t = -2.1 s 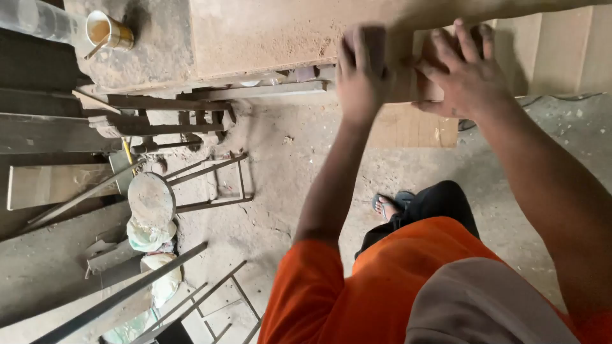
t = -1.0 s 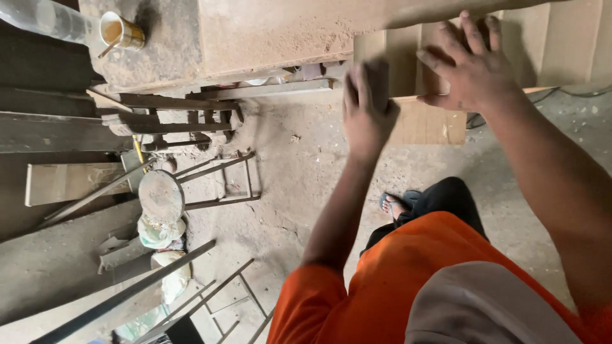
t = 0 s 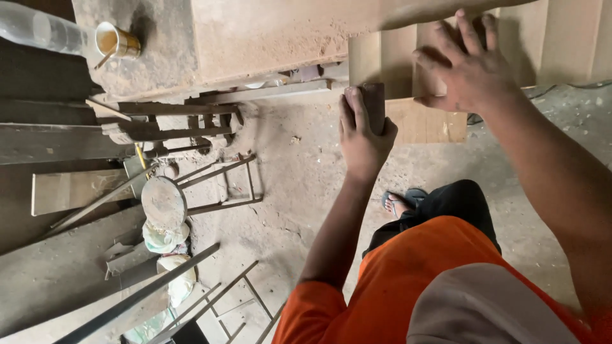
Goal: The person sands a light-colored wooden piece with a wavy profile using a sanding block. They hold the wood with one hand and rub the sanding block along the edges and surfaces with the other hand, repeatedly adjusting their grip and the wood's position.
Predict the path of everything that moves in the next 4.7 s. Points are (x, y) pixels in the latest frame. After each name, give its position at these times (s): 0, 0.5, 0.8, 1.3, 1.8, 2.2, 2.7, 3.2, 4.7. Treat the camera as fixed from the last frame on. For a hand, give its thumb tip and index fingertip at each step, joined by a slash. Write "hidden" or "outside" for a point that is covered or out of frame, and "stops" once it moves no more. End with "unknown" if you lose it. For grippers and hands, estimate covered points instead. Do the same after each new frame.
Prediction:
maroon sanding block: (370, 106) (370, 89) (369, 88) (369, 104) (370, 98) (369, 104) (370, 95) (368, 72) (354, 169)
left hand: (383, 121)/(354, 91) (384, 107)/(356, 71) (381, 107)/(354, 72) (381, 122)/(355, 91) (381, 117)/(357, 84) (380, 120)/(353, 89) (383, 111)/(357, 78) (379, 83)/(359, 55) (370, 180)/(336, 153)

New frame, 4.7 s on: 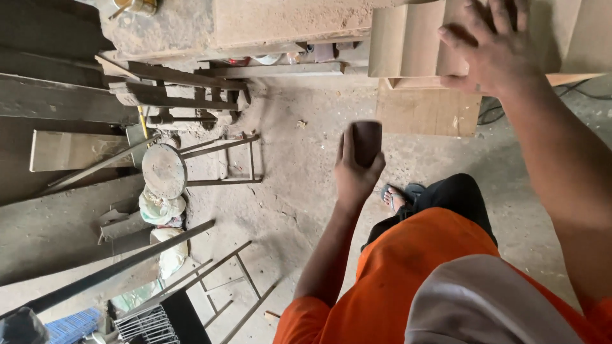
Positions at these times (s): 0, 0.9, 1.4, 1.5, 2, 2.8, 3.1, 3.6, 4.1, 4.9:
maroon sanding block: (365, 142) (389, 52) (388, 74) (390, 56) (388, 18) (387, 62) (389, 28) (388, 53) (389, 72) (391, 12)
left hand: (380, 155)/(349, 125) (397, 75)/(394, 31) (397, 93)/(391, 56) (397, 77)/(394, 37) (416, 30)/(399, 0) (398, 84)/(393, 48) (397, 50)/(401, 10) (396, 78)/(396, 37) (402, 91)/(393, 56) (404, 33)/outside

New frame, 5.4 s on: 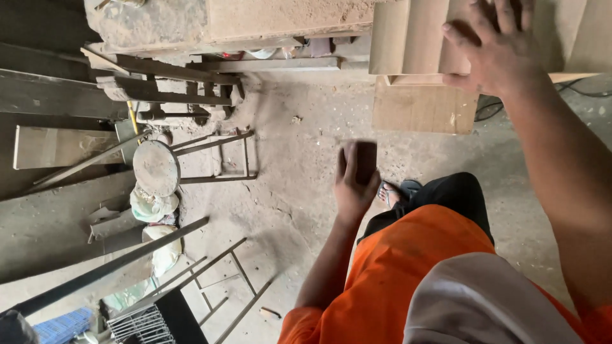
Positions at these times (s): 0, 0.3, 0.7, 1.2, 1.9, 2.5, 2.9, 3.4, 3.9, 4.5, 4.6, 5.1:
maroon sanding block: (361, 161) (375, 86) (389, 19) (386, 56) (357, 176) (427, 86) (385, 36) (381, 30) (381, 3) (375, 35) (374, 60) (372, 50)
left hand: (374, 173)/(353, 147) (390, 103)/(377, 72) (400, 42)/outside (396, 81)/(393, 39) (367, 187)/(355, 159) (375, 108)/(356, 73) (392, 40)/outside (402, 69)/outside (387, 67)/(400, 5) (395, 53)/outside (390, 73)/(403, 8) (397, 78)/(398, 4)
right hand: (437, 82)/(446, 21) (436, 84)/(446, 20) (438, 85)/(442, 25) (437, 85)/(445, 23) (439, 76)/(445, 20) (413, 102)/(456, 64) (371, 52)/(406, 17) (363, 44)/(404, 9) (369, 10)/outside (359, 50)/(387, 10) (361, 78)/(385, 44) (363, 64)/(386, 26)

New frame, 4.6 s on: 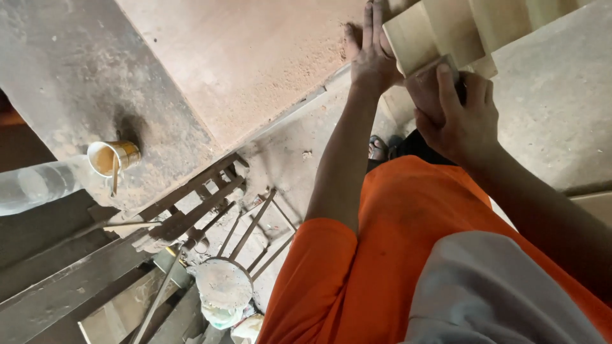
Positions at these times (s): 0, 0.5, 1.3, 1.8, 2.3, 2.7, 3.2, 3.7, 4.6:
left hand: (416, 78)/(395, 15) (423, 78)/(392, 16) (416, 73)/(394, 13) (415, 80)/(395, 13) (418, 77)/(395, 17) (409, 79)/(391, 19) (413, 71)/(392, 19) (405, 59)/(395, 14) (414, 69)/(391, 14)
right hand: (421, 109)/(442, 68) (419, 97)/(439, 53) (421, 102)/(444, 55) (425, 113)/(449, 71) (424, 116)/(448, 71) (424, 117)/(447, 74) (425, 116)/(448, 70) (417, 93)/(439, 53) (424, 100)/(440, 55)

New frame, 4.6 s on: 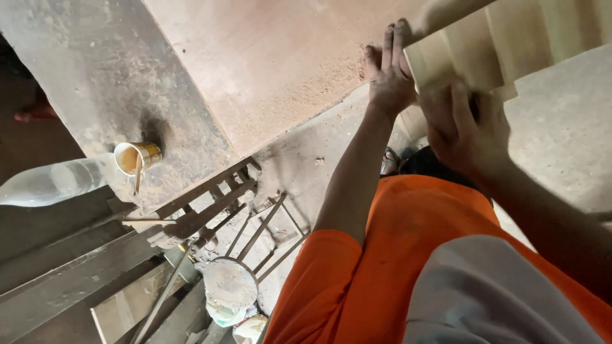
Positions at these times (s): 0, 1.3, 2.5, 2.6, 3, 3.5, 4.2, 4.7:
maroon sanding block: (443, 108) (448, 116) (419, 36) (428, 65) (423, 44) (428, 51) (446, 115) (439, 93)
left hand: (431, 89)/(410, 36) (432, 100)/(416, 38) (435, 99)/(416, 31) (425, 73)/(420, 32) (431, 73)/(414, 30) (434, 74)/(414, 30) (435, 96)/(417, 43) (431, 93)/(417, 42)
right hand: (437, 123)/(455, 82) (435, 135)/(464, 97) (405, 55)/outside (415, 85)/(447, 34) (408, 66)/(441, 14) (414, 71)/(444, 20) (433, 131)/(462, 93) (428, 107)/(455, 68)

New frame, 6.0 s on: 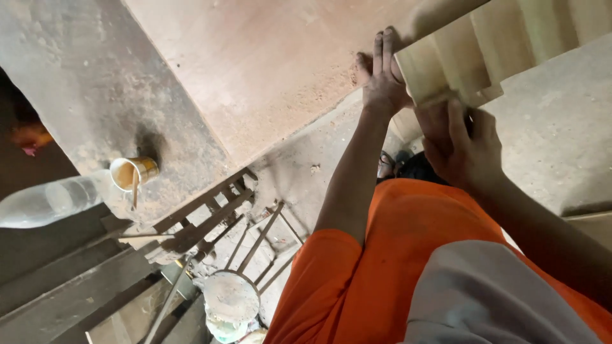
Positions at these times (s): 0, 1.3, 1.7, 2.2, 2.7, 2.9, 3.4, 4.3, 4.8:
maroon sanding block: (439, 119) hidden outside outside outside outside (462, 107) (418, 93) (414, 74)
left hand: (423, 102)/(400, 42) (455, 113)/(442, 102) (517, 106)/(468, 89) (436, 86)/(427, 108) (415, 118)/(395, 116) (513, 116)/(496, 119) (488, 93)/(442, 119) (441, 89)/(425, 81) (431, 74)/(424, 59)
right hand: (428, 138)/(454, 101) outside outside outside outside outside/(608, 34) (498, 65)/(473, 10) (491, 87)/(459, 40) (492, 86)/(457, 39)

